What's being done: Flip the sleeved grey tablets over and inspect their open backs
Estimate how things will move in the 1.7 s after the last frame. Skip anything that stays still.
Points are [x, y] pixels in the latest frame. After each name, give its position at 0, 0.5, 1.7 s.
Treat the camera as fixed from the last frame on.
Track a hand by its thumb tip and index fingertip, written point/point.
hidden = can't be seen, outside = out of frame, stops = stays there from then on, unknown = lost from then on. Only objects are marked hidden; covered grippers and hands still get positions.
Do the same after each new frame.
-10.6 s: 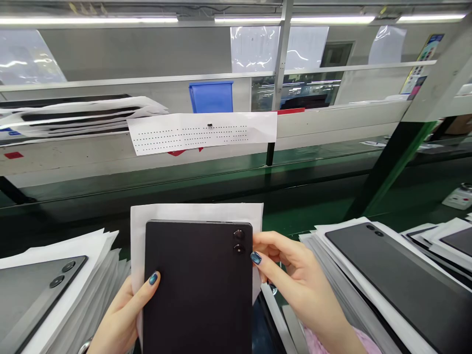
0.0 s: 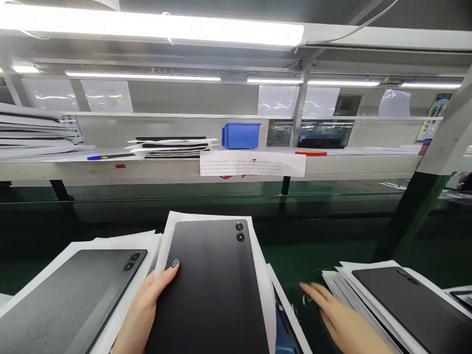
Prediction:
left hand: [182, 260]/[184, 259] [185, 266]/[188, 264] [178, 269]/[181, 272]
right hand: [318, 306]/[299, 287] [243, 176]/[241, 178] [243, 178]/[241, 181]

